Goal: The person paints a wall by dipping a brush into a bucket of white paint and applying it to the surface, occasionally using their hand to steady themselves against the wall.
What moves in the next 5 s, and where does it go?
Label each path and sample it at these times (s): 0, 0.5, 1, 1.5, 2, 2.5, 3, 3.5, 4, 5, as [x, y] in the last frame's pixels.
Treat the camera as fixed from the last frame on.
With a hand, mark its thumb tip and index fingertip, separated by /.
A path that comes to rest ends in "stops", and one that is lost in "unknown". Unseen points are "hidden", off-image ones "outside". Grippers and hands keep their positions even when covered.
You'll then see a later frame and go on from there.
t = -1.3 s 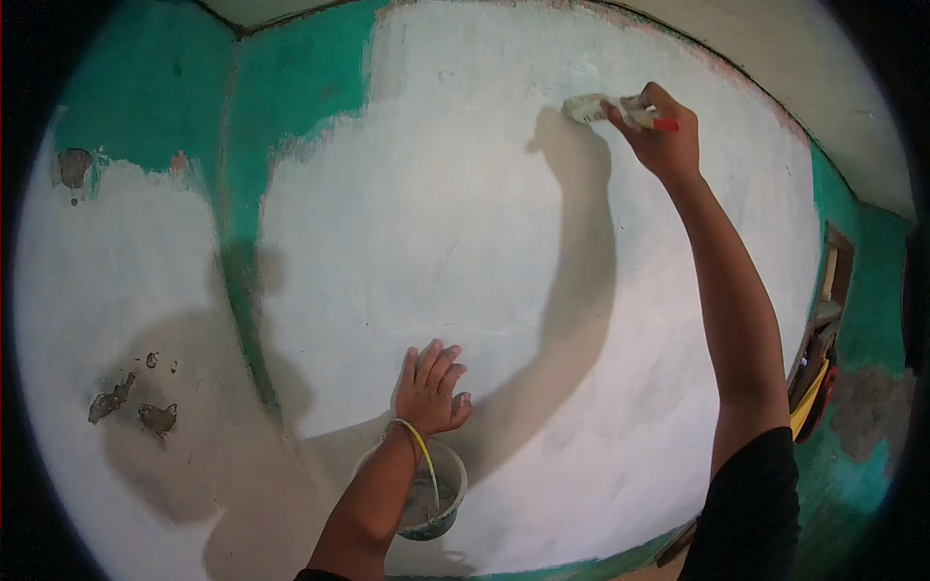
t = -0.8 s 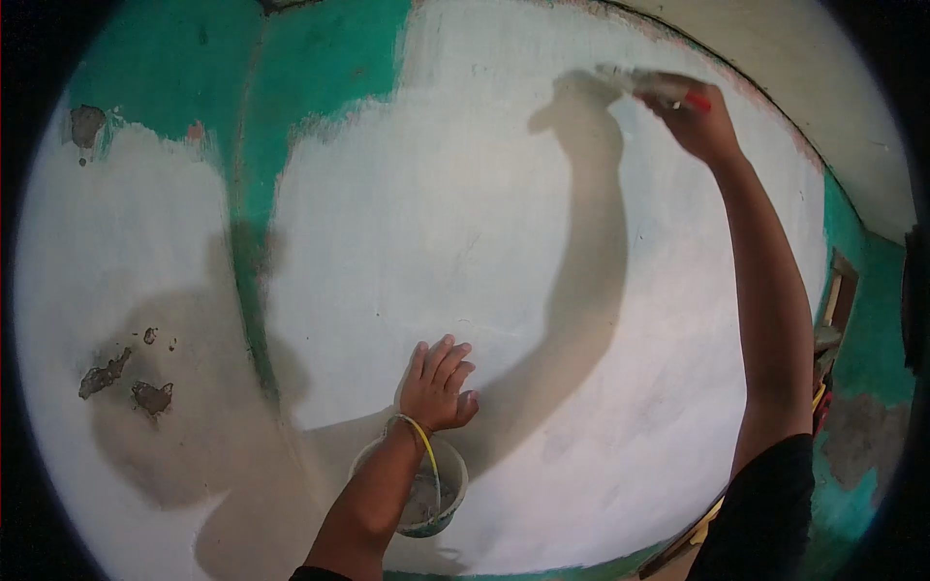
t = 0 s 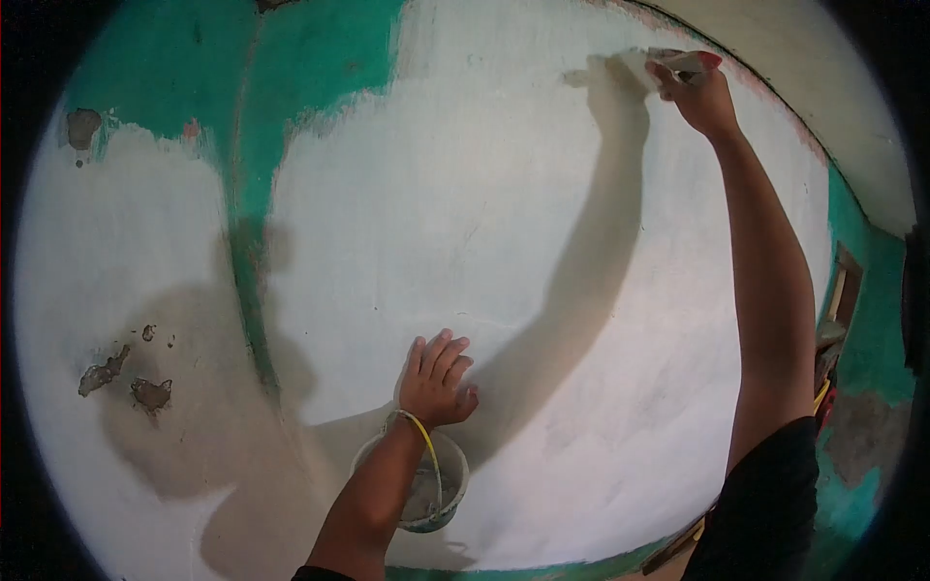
paintbrush with red-tipped handle: [668, 64] [604, 191] [579, 140] [621, 46] [585, 83] [567, 156] [610, 84] [598, 149] [550, 290] [740, 171]
right hand: [650, 75]/[656, 72] [607, 206]/[604, 187] [586, 160]/[579, 129] [617, 57]/[619, 39] [577, 86]/[586, 84] [572, 174]/[575, 156] [608, 102]/[615, 84] [598, 156]/[600, 151] [567, 310]/[549, 285] [742, 162]/[731, 159]

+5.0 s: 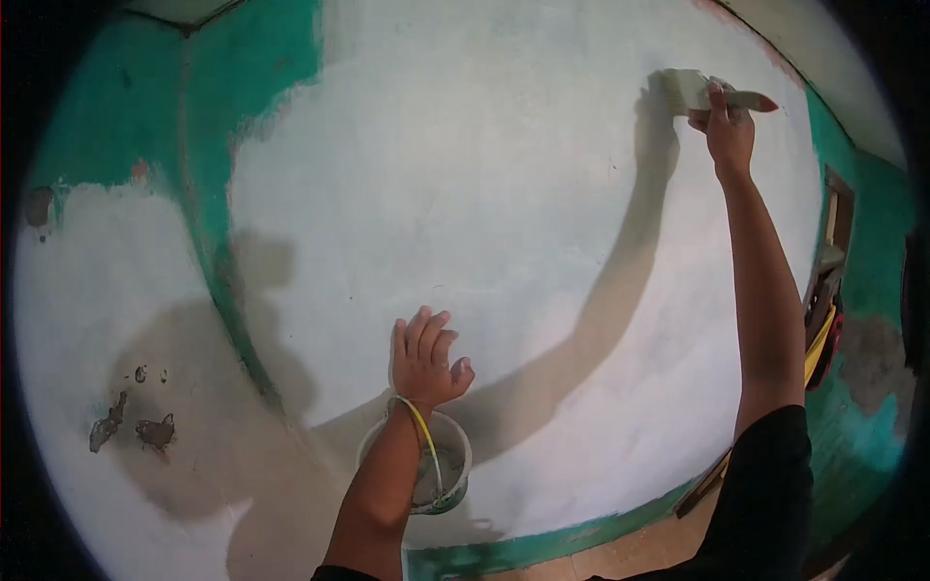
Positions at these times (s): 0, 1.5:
paintbrush with red-tipped handle: [712, 96] [688, 238]
right hand: [713, 86]/[701, 84] [686, 242]/[683, 227]

